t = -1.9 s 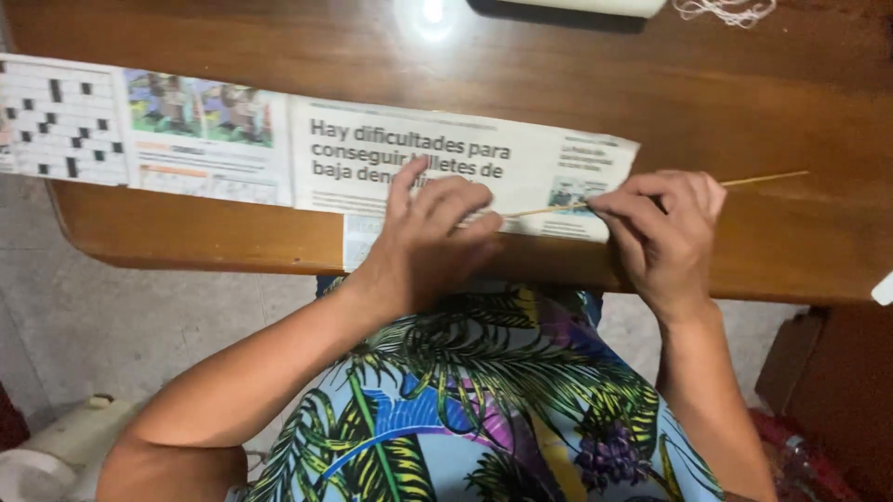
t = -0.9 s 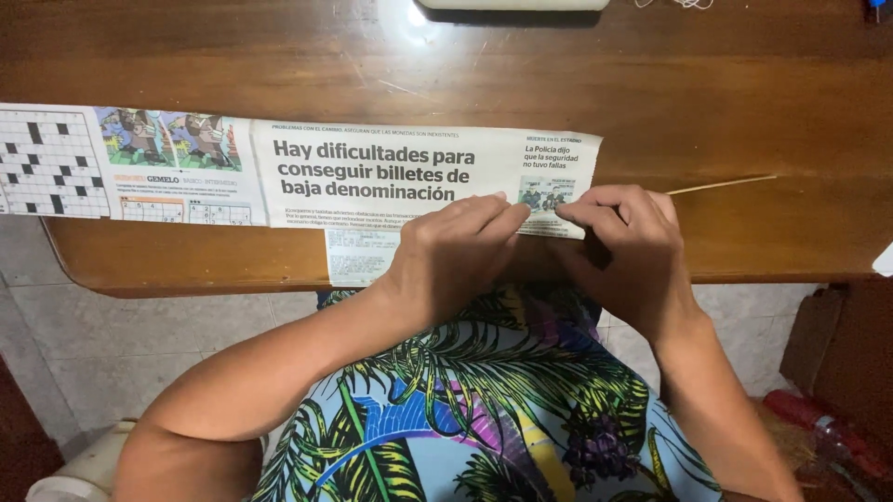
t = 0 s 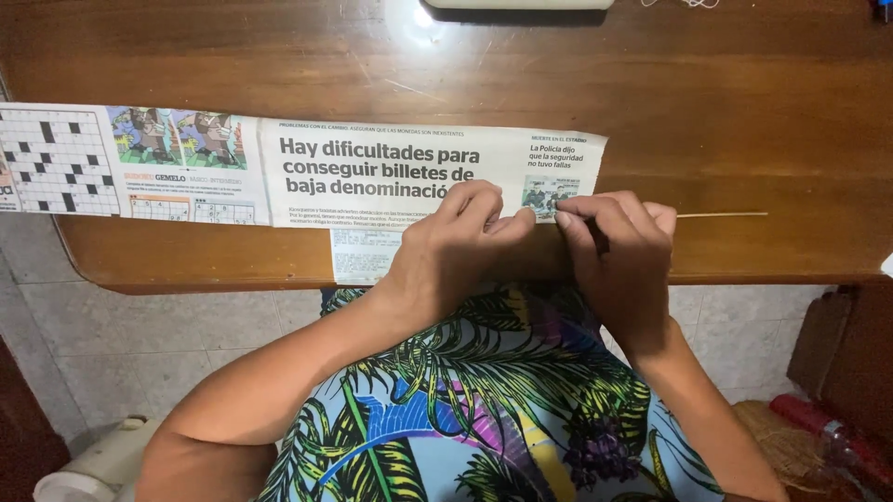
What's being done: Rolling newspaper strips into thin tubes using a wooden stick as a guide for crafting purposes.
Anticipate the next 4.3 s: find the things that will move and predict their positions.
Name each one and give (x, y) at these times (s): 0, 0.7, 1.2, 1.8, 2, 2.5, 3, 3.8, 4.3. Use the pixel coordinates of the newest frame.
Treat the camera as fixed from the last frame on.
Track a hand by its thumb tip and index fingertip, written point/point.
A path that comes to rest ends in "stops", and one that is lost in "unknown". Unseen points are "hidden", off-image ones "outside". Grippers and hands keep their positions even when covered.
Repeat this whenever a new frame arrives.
thin wooden stick: (597, 219) (594, 222) (594, 218) (595, 217) (598, 214) (600, 210) (602, 208) (607, 195) (549, 206)
left hand: (491, 209)/(507, 214) (505, 225)/(502, 235) (487, 220)/(493, 220) (488, 233)/(485, 239) (488, 231)/(492, 227) (492, 227)/(496, 219) (491, 247)/(514, 196) (507, 257)/(521, 193) (510, 252)/(512, 194)
right hand: (560, 210)/(562, 207) (535, 236)/(542, 221) (530, 218)/(551, 221) (527, 213)/(548, 220) (527, 204)/(546, 218) (515, 239)/(525, 216) (503, 237)/(516, 210) (517, 241)/(523, 201) (716, 188)/(721, 186)

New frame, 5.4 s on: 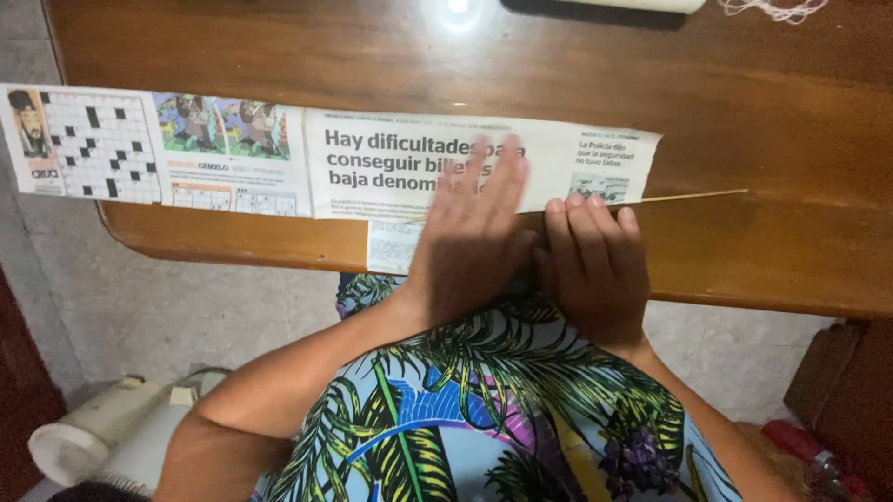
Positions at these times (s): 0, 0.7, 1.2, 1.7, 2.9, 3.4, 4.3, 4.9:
thin wooden stick: (561, 209) (563, 204) (560, 200) (559, 191) (558, 175) (556, 165) (557, 145) (558, 143)
left hand: (532, 238)/(526, 159) (477, 187)/(472, 122) (481, 183)/(458, 111) (470, 170)/(440, 99) (446, 163)/(411, 90) (421, 156)/(383, 85) (390, 143)/(341, 75) (362, 138)/(318, 75)
right hand: (535, 247)/(553, 206) (529, 249)/(546, 201) (510, 257)/(541, 196) (505, 248)/(536, 189) (482, 238)/(530, 173) (484, 222)/(526, 165) (475, 202)/(518, 146) (479, 202)/(500, 154)

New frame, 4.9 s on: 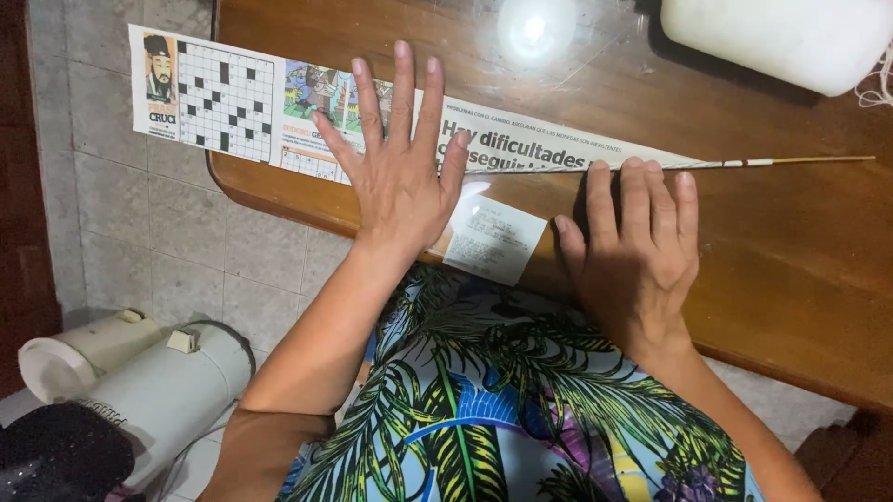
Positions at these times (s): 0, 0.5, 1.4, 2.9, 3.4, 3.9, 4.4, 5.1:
newspaper strip: (419, 135) (423, 124) outside (376, 41) (386, 107) (406, 129) (435, 119) (395, 120)
thin wooden stick: (661, 166) (655, 150) (538, 179) (582, 205) (581, 234) (542, 272) (529, 275) (520, 270)
left hand: (463, 130)/(435, 62) (491, 158)/(475, 148) outside (374, 130)/(384, 99) (391, 151)/(399, 144) (456, 181)/(454, 160) (458, 186)/(456, 161) (419, 177)/(426, 165)
right hand: (565, 211)/(598, 167) (574, 186)/(596, 144) (520, 152)/(523, 142) (696, 307)/(684, 296) (682, 306)/(695, 288) (384, 118)/(399, 113) (332, 34)/(359, 36) (604, 317)/(637, 249)

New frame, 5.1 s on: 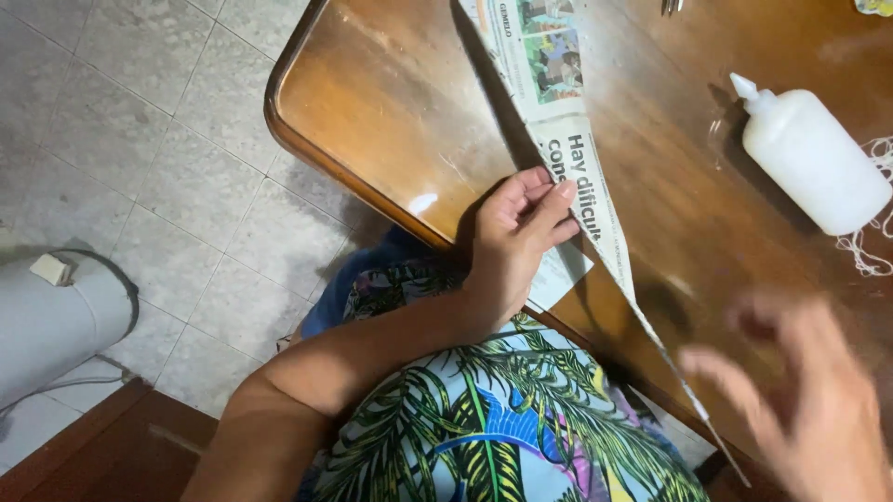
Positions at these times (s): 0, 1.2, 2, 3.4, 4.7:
newspaper strip: (561, 132) (557, 136) (562, 138) (580, 161) (580, 161)
thin wooden stick: (636, 310) (680, 283) (692, 289) (701, 289) (717, 296)
left hand: (565, 193)/(563, 183) (573, 180)/(567, 178) (580, 175)/(568, 174) (597, 191)/(587, 182) (588, 188)/(575, 192)
right hand: (692, 372)/(736, 321) (848, 395)/(834, 387) (809, 379)/(855, 342) (823, 367)/(835, 360) (811, 366)/(847, 357)

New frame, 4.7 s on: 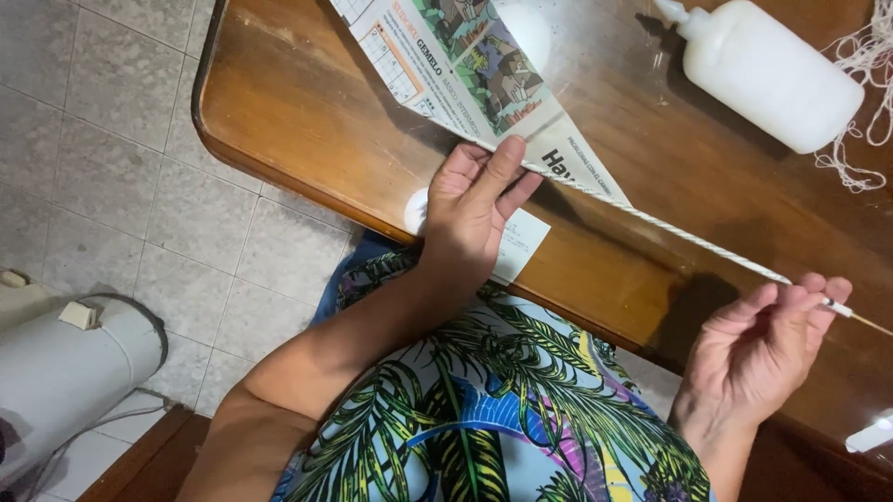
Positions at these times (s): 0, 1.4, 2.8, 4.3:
newspaper strip: (516, 123) (537, 126) (521, 138) (555, 143)
thin wooden stick: (698, 241) (701, 254) (698, 251) (711, 258)
left hand: (511, 149)/(502, 156) (510, 144)/(482, 133) (508, 152)/(514, 124) (555, 178)/(548, 116)
right hand: (803, 300)/(842, 286) (852, 335)/(846, 322) (801, 307)/(836, 296) (858, 320)/(842, 315)

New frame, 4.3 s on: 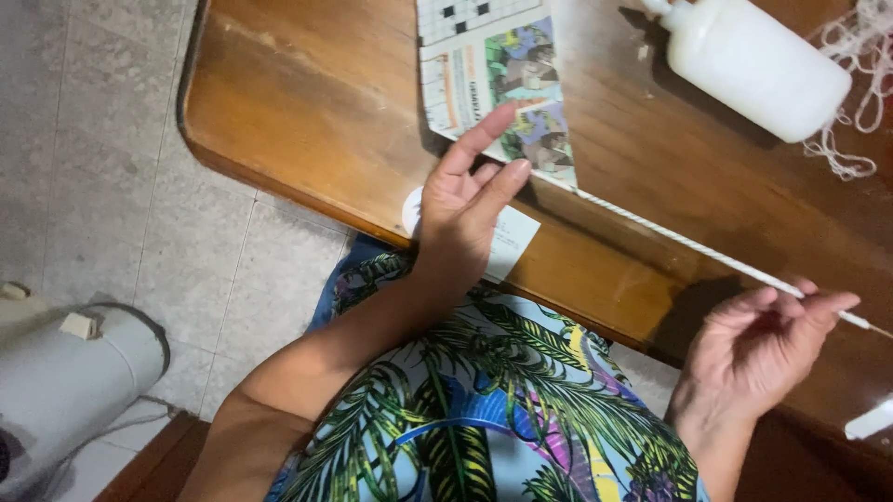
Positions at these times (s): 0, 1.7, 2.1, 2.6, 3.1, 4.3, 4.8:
newspaper strip: (530, 139) (455, 101) (462, 109) (481, 146) (514, 137) (514, 140) (456, 139)
thin wooden stick: (698, 247) hidden (841, 226) stops
left hand: (525, 174)/(515, 113) (457, 131)/(377, 47) (469, 156)/(470, 125) (483, 186)/(491, 164) (522, 201)/(532, 168) (457, 219)/(468, 171) (556, 226)/(595, 213)
right hand: (840, 303)/(824, 300) (833, 235)/(839, 202) (584, 212)/(611, 163) (524, 211)/(522, 188) (546, 169)/(550, 171) (655, 258)/(669, 256) (619, 273)/(625, 255)

